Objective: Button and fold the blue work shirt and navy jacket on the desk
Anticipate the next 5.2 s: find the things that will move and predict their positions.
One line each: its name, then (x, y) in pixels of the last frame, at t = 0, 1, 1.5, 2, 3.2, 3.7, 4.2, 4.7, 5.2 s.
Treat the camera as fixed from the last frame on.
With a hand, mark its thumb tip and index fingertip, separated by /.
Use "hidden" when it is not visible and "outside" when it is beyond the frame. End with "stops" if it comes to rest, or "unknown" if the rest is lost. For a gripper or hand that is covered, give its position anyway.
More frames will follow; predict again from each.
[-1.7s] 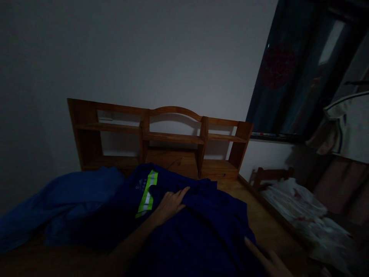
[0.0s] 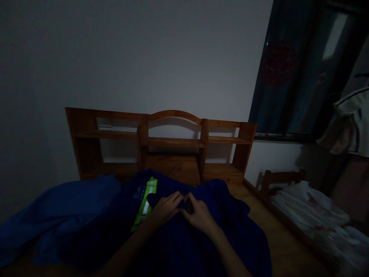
navy jacket with reflective stripes: (183, 225) (180, 234) stops
right hand: (183, 212)/(184, 202) (189, 203)/(189, 194) (188, 205)/(186, 207) (189, 205)/(186, 205) (185, 209)/(184, 207) (185, 210)/(184, 197) (190, 210)/(184, 198) stops

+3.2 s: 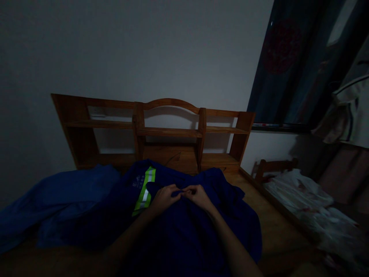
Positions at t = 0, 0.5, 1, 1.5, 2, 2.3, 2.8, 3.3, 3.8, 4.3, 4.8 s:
left hand: (180, 194)/(183, 192) (181, 192)/(183, 191) (181, 193)/(184, 192) (181, 192)/(182, 190) (181, 190)/(182, 191) (178, 186)/(179, 187) (174, 191)/(184, 187) (180, 190)/(185, 190) (204, 183)/(205, 182) (197, 183)/(201, 182) (197, 183)/(200, 183)
right hand: (184, 194)/(183, 192) (184, 195)/(182, 184) (188, 195)/(182, 185) (188, 193)/(183, 185) (188, 193)/(182, 185) (188, 193)/(182, 185) (196, 185)/(192, 181) (208, 185)/(202, 177) (206, 183)/(203, 179) stops

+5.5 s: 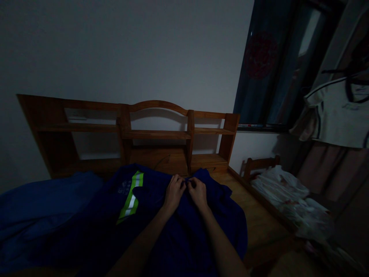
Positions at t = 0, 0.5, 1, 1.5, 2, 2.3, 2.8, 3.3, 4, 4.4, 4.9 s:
navy jacket with reflective stripes: (165, 217) (166, 217) (166, 217) (166, 217) (165, 216) (166, 216) (166, 217) (165, 221) (165, 224) stops
left hand: (184, 184)/(186, 183) (185, 185)/(187, 184) (185, 184)/(187, 183) (184, 183)/(187, 181) (184, 182)/(185, 182) (179, 180)/(181, 182) (176, 178)/(176, 178) (187, 183)/(190, 178) (184, 182)/(186, 180) stops
right hand: (191, 182)/(188, 181) (191, 182)/(187, 181) (191, 182)/(187, 182) (191, 181)/(188, 180) (190, 181)/(189, 181) (194, 180)/(194, 173) (196, 177)/(196, 176) (193, 177)/(191, 181) (191, 179)/(190, 179) stops

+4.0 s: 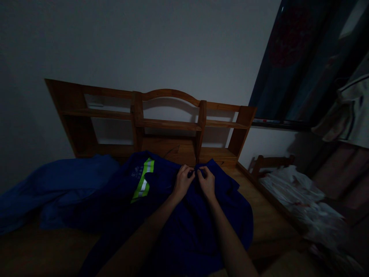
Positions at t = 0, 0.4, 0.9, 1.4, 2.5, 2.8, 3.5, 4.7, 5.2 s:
left hand: (193, 173)/(195, 171) (193, 173)/(196, 171) (193, 174)/(196, 171) (192, 174)/(193, 172) (194, 176)/(196, 175) (194, 174)/(195, 174) (185, 167)/(187, 169) (147, 166)/(141, 159) (114, 191)/(112, 190)
right hand: (200, 170)/(199, 169) (199, 172)/(198, 169) (200, 171)/(198, 170) (197, 172)/(196, 171) (200, 172)/(199, 172) (199, 171)/(198, 172) (193, 174)/(195, 171) (204, 168)/(203, 175) (201, 170)/(200, 177)

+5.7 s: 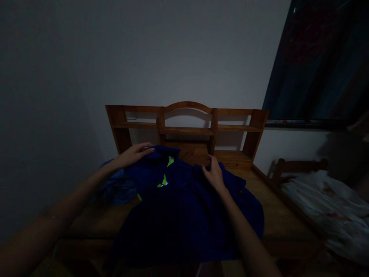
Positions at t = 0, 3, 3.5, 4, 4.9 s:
navy jacket with reflective stripes: (184, 205) (102, 176) (113, 179) (102, 181) (127, 181)
right hand: (204, 165)/(207, 155) (121, 143)/(119, 142) (97, 182)/(100, 169) (119, 200)/(116, 205) (228, 203)/(223, 209)

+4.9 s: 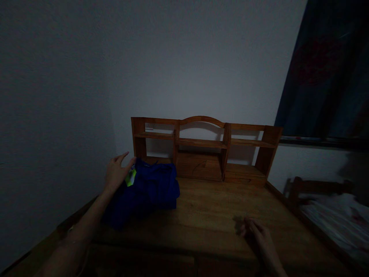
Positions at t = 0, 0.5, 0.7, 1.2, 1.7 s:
navy jacket with reflective stripes: (147, 189) (147, 188) (155, 183) (176, 210) (168, 206)
left hand: (135, 160)/(128, 153) (139, 160)/(137, 163) (158, 147)/(157, 147) (237, 252)/(231, 215) (155, 218)/(158, 206)
right hand: (249, 220)/(243, 226) (250, 223)/(244, 230) (247, 222)/(242, 220) (237, 227)/(238, 208) (238, 223)/(236, 199)

